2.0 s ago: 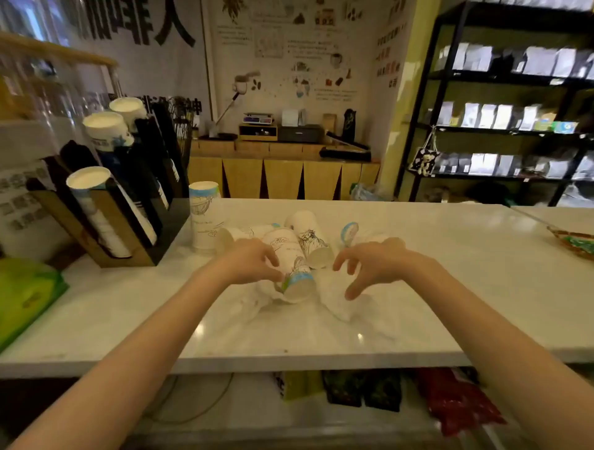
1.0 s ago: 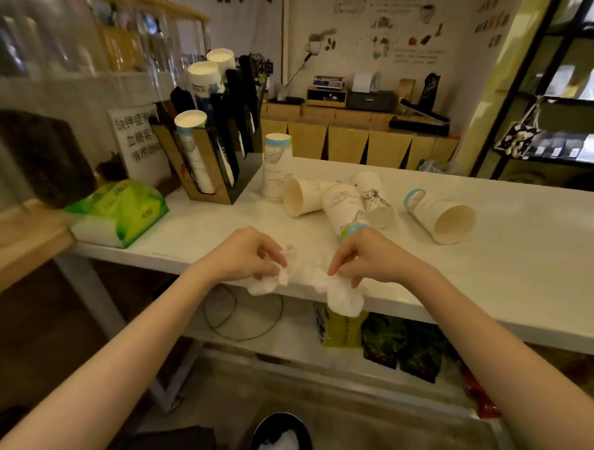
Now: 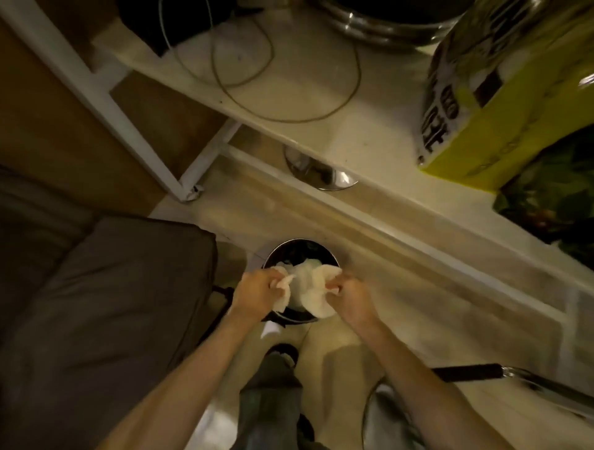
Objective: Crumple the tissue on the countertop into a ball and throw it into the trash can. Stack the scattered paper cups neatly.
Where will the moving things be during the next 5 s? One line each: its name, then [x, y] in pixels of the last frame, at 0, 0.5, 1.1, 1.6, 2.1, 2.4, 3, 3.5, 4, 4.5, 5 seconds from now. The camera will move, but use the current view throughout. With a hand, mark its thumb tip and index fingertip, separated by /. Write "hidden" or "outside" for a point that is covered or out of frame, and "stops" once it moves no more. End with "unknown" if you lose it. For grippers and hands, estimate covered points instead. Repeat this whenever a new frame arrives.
crumpled white tissue: [320, 290] [307, 292] hidden hidden hidden hidden hidden hidden hidden hidden hidden
left hand: [283, 289]/[285, 280] [286, 295]/[288, 283] [302, 290]/[292, 256] unknown
right hand: [331, 297]/[326, 293] [307, 298]/[309, 284] [323, 284]/[332, 252] unknown

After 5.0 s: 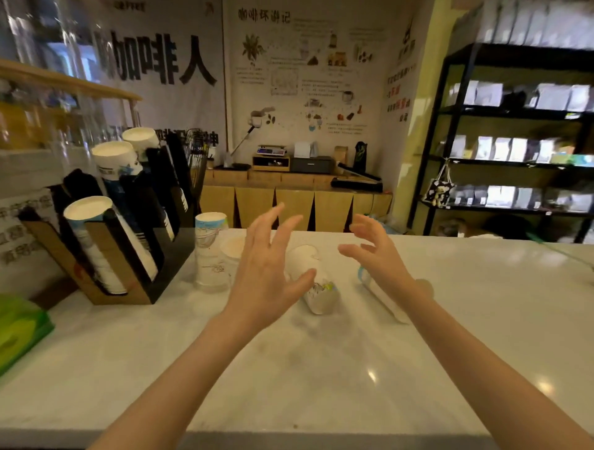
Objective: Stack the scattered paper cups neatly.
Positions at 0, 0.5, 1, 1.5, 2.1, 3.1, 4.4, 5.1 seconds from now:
white paper cup with black drawing: [233, 260] [233, 260] [233, 260] [233, 260] [233, 260] [235, 286] [217, 184] [217, 219]
white paper cup with blue-green base: [313, 278] [313, 275] [326, 253] [255, 183] [252, 239] hidden hidden hidden
white paper cup with blue base: [394, 297] [390, 284] [383, 268] [352, 187] [270, 189] hidden hidden hidden
left hand: [316, 265]/[302, 210] [335, 268]/[285, 255] [339, 264]/[291, 239] [276, 215]/[231, 152] [255, 249]/[210, 200] [261, 261]/[260, 229] [224, 237]/[202, 228] [227, 264]/[200, 256]
right hand: [335, 245]/[352, 215] [378, 306]/[418, 259] [377, 284]/[415, 256] [381, 183]/[378, 179] [258, 158]/[269, 140] [250, 325]/[253, 281] [202, 189]/[216, 157] [207, 229]/[217, 204]

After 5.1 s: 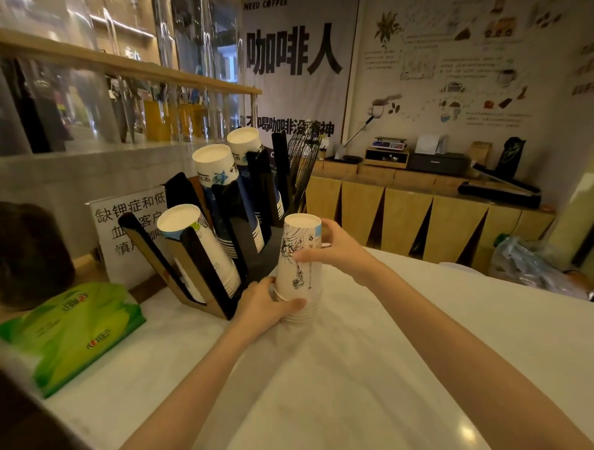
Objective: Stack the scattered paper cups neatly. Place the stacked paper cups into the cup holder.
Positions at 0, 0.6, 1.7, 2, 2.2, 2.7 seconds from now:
white paper cup with black drawing: [301, 258] [303, 240] [152, 152] [155, 183] [157, 204] [164, 205]
left hand: [309, 299]/[283, 277] [318, 282]/[288, 250] [174, 218]/[157, 181] [177, 226]/[165, 198] [177, 223]/[159, 193] [184, 212]/[146, 177]
right hand: [292, 255]/[311, 222] [296, 267]/[308, 252] [139, 199]/[183, 173] [162, 211]/[187, 200] [199, 211]/[200, 220] [223, 218]/[227, 230]

